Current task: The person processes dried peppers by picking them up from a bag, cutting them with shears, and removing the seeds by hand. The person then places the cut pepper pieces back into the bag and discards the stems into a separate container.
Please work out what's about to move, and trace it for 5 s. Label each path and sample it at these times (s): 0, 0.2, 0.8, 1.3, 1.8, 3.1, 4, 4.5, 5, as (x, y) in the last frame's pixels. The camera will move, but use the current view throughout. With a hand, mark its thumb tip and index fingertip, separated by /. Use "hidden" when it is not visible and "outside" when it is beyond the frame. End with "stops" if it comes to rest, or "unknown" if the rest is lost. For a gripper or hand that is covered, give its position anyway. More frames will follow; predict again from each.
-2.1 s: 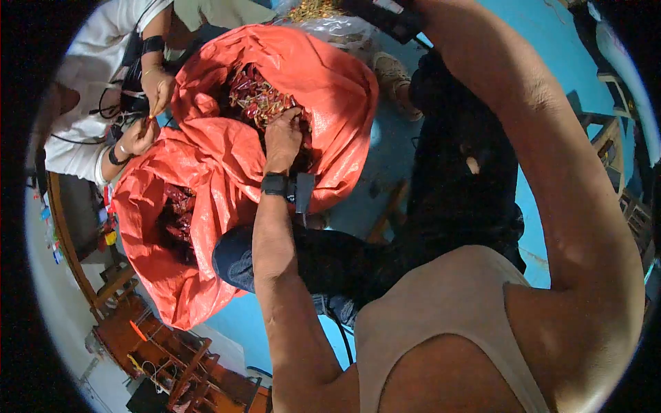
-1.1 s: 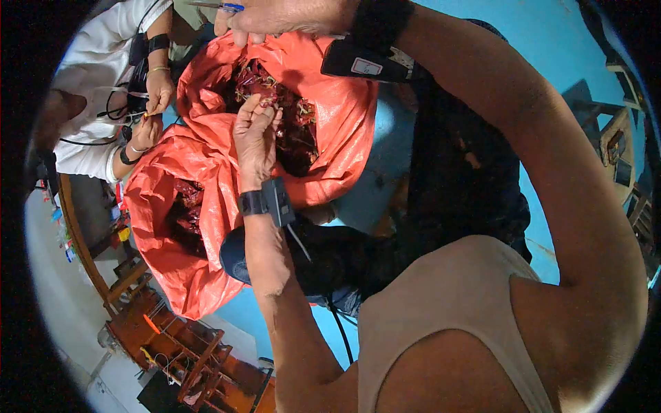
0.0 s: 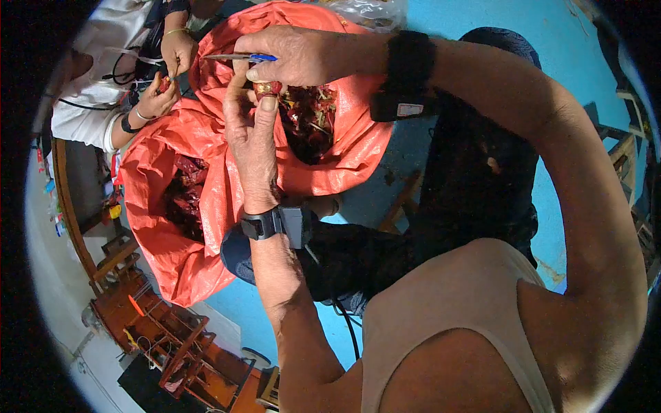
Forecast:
blue-handled shears: (248, 58) (256, 52) (266, 73) (259, 78) (263, 75) (254, 84) (235, 109) (256, 97) (246, 104)
dried red pepper: (268, 89) (270, 93) (213, 99) (216, 103) (228, 99) (215, 108) (209, 120) (219, 118) (223, 114)
left hand: (265, 95)/(252, 79) (273, 100)/(261, 77) (218, 107)/(217, 95) (222, 108)/(217, 97) (235, 103)/(231, 95) (216, 113)/(215, 103) (206, 124)/(221, 99) (219, 123)/(227, 94) (224, 119)/(230, 93)
right hand: (246, 84)/(245, 74) (252, 81)/(252, 79) (270, 92)/(271, 73) (275, 96)/(260, 93) (269, 90)/(281, 67) (246, 108)/(268, 89) (247, 111)/(275, 124) (260, 121)/(274, 95) (253, 119)/(274, 97)

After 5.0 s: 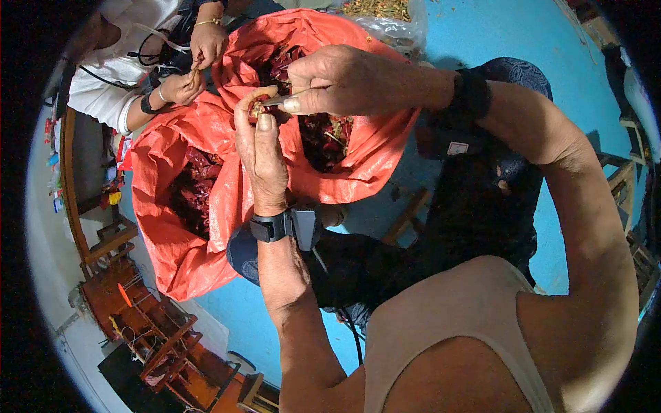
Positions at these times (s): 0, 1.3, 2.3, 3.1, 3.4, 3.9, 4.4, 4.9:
blue-handled shears: (285, 100) (284, 64) (292, 75) (294, 84) (291, 86) (299, 57) (265, 78) (283, 85)
dried red pepper: (260, 106) (257, 104) (258, 96) (254, 100) (252, 100) (246, 102) (233, 109) (245, 108)
left hand: (263, 110)/(267, 88) (259, 111)/(256, 88) (262, 97)/(256, 82) (260, 102)/(262, 93) (261, 101)/(256, 91) (250, 104)/(249, 90) (238, 114)/(236, 95) (253, 108)/(248, 93)
right hand: (291, 115)/(312, 98) (284, 86)/(288, 73) (302, 94)/(304, 78) (296, 102)/(306, 87) (292, 105)/(308, 91) (259, 61)/(274, 79) (266, 92)/(280, 74) (288, 105)/(296, 83)

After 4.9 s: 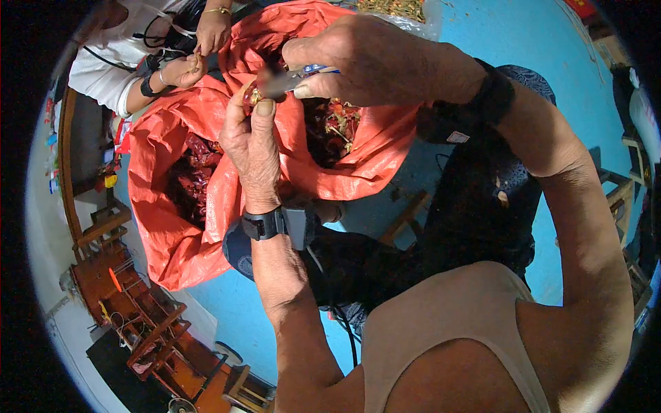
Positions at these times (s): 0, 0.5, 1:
blue-handled shears: (301, 74) (312, 86) (289, 15)
dried red pepper: (255, 96) (267, 98) (229, 99)
left hand: (265, 96)/(260, 80) (273, 101)/(282, 86) (214, 108)/(219, 94)
right hand: (304, 96)/(314, 74) (318, 108)/(325, 93) (294, 11)/(320, 30)

